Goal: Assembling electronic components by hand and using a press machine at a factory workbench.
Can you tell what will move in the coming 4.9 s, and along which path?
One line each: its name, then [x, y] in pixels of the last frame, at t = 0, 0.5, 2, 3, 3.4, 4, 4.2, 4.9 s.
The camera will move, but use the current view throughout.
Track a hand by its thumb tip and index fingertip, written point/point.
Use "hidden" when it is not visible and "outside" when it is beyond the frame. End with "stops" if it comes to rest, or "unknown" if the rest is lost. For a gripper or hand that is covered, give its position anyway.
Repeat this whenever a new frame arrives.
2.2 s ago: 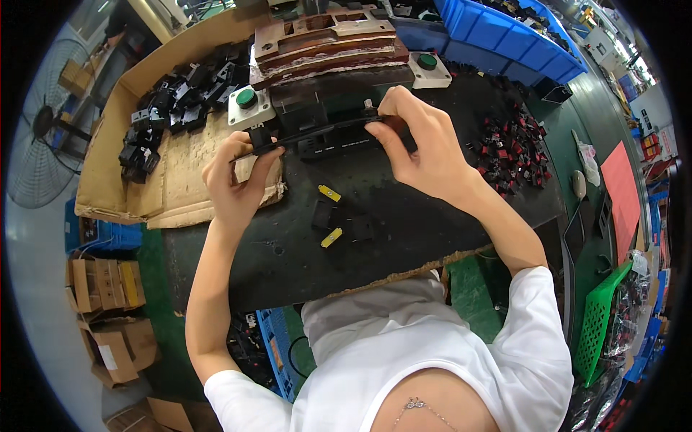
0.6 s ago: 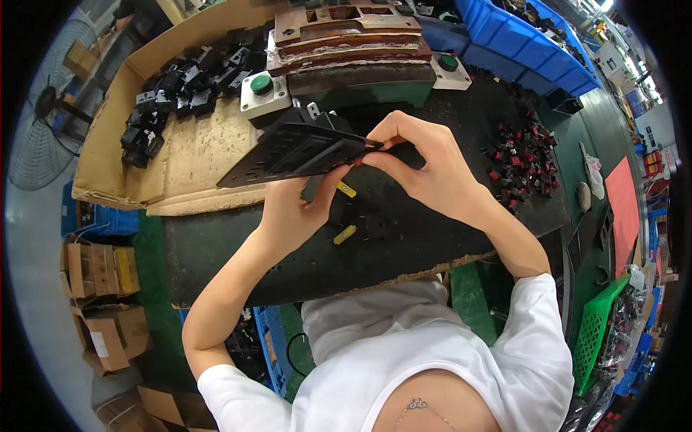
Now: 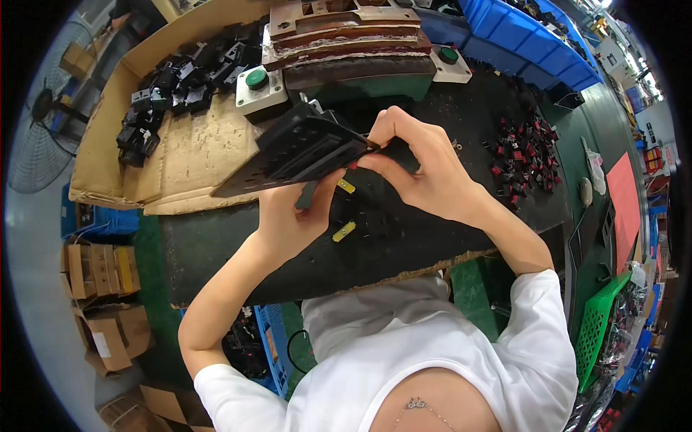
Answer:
black faceplate with socket and red switch: [297, 151] [303, 147] [325, 108] [345, 121] [326, 119] [67, 210] hidden hidden
left hand: [334, 175]/[342, 157] [336, 175]/[344, 156] [270, 126]/[267, 116] [269, 113]/[266, 97] [337, 148]/[344, 173] [92, 248]/[116, 193] [48, 273]/[43, 215] [226, 114]/[208, 93]
right hand: [364, 164]/[383, 147] [364, 163]/[383, 146] [403, 105]/[404, 95] [398, 96]/[391, 103] [394, 94]/[378, 100] [414, 79]/[389, 89] [398, 89]/[381, 100] [380, 129]/[378, 117]

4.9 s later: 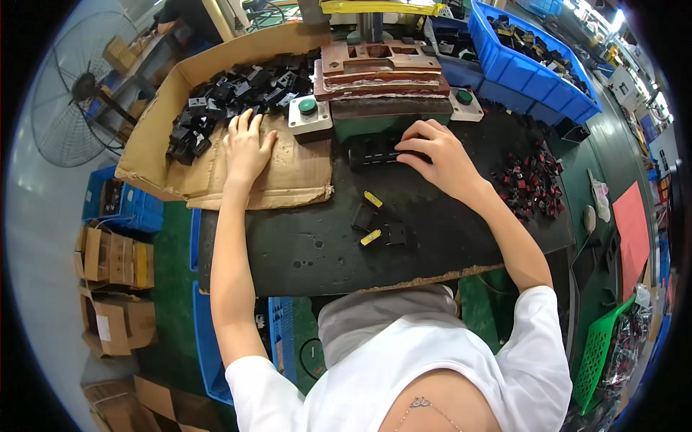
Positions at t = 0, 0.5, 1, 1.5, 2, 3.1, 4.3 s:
black slotted faceplate: [386, 151] [382, 130] [366, 54] [378, 55] stops
black square power socket: hidden [244, 139] [233, 119] [262, 112] [340, 47] [370, 53] [378, 49]
small black plastic module: [396, 233] [396, 233] [396, 233] [396, 233] [396, 233] [396, 233] [380, 120]
red rocker switch: hidden hidden hidden hidden hidden [483, 105] [461, 94]
left hand: [271, 133]/[257, 112] [259, 138]/[237, 132] [215, 108]/[229, 105] [253, 118]/[255, 105] [340, 60]/[333, 36] [372, 53]/[371, 43] [379, 139]/[383, 101]
right hand: [405, 158]/[404, 148] [414, 134]/[399, 121] [382, 60]/[388, 52] [501, 94]/[499, 91] [498, 112]/[496, 102] [489, 108]/[484, 100] [470, 104]/[469, 91]

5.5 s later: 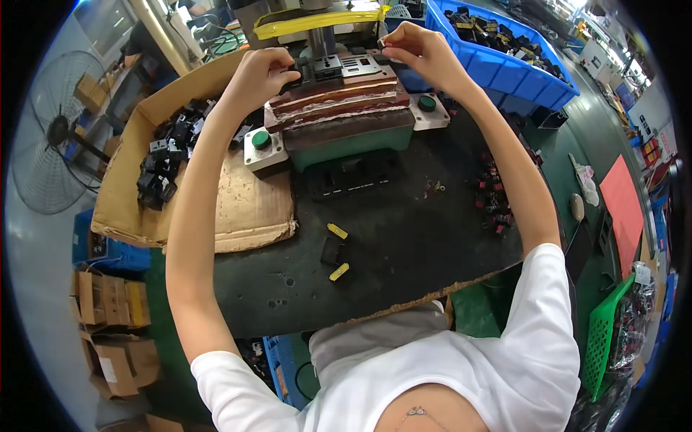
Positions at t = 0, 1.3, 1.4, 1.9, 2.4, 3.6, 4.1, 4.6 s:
black slotted faceplate: [333, 70] [333, 70] [333, 70] [333, 70] hidden [310, 87] [353, 198] [355, 199]
black square power socket: [328, 65] [328, 65] [328, 65] [328, 65] hidden hidden hidden [355, 194]
red rocker switch: [383, 44] [365, 60] [365, 60] [365, 60] hidden hidden hidden [400, 176]
left hand: [295, 74]/[287, 65] [264, 143]/[262, 135] [261, 146]/[260, 138] [263, 140]/[261, 140] [252, 146]/[254, 138] [285, 168]/[291, 147] [337, 222]/[326, 224] [314, 227]/[310, 220]
right hand: [387, 51]/[390, 43] [431, 99]/[429, 93] [430, 107]/[428, 98] [432, 111]/[434, 106] [431, 110]/[433, 106] [325, 110]/[307, 75] [360, 218]/[356, 195] [370, 210]/[369, 153]

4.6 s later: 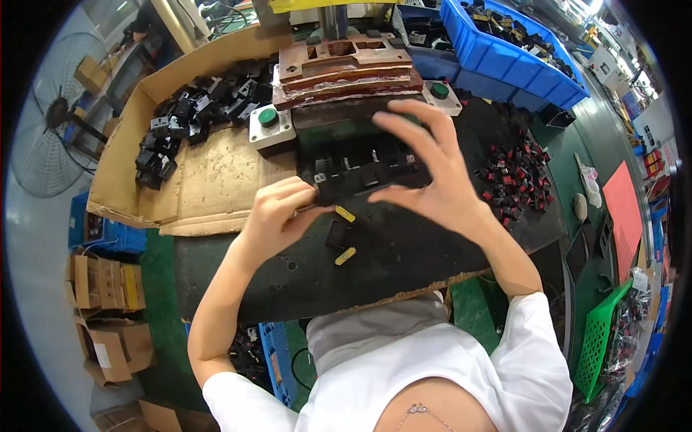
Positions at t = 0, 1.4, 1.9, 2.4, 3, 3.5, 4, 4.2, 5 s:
black slotted faceplate: [365, 181] [346, 162] [326, 167] [193, 171] hidden hidden hidden hidden hidden
black slotted faceplate: [361, 160] [361, 160] [361, 160] [361, 160] [361, 159] [356, 123] [334, 53] [347, 51] [347, 51]
black square power socket: [365, 176] [345, 157] [325, 163] [206, 165] hidden hidden hidden hidden hidden
small black plastic module: hidden [305, 160] [286, 158] hidden hidden hidden hidden hidden hidden
red rocker switch: [411, 162] [397, 152] [382, 170] [263, 142] hidden hidden hidden hidden hidden
black square power socket: hidden hidden hidden hidden hidden [195, 121] [182, 112] [190, 109] [275, 59]
left hand: [321, 208]/[317, 201] [260, 167]/[310, 198] [335, 179]/[360, 213] [193, 218]/[231, 193] [196, 124]/[191, 121] [208, 128]/[193, 117] [167, 107]/[179, 103] [171, 103]/[188, 100] [289, 68]/[279, 53]
right hand: [382, 193]/[386, 133] [405, 139]/[394, 144] [395, 154]/[380, 148] [395, 155]/[377, 151] [383, 170]/[381, 157] [386, 126]/[372, 113] [354, 53]/[361, 44] [406, 53]/[403, 46] [466, 104]/[462, 86]

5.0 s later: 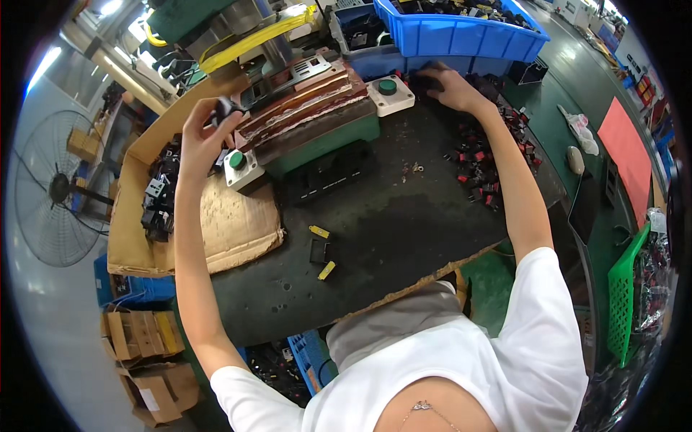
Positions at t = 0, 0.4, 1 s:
black square power socket: [226, 110] [278, 79] [275, 74]
left hand: [239, 115]/[229, 102] [284, 91]/[274, 69] [287, 77]/[275, 61]
right hand: [428, 89]/[419, 72] [436, 89]/[432, 82] [448, 87]/[435, 77]

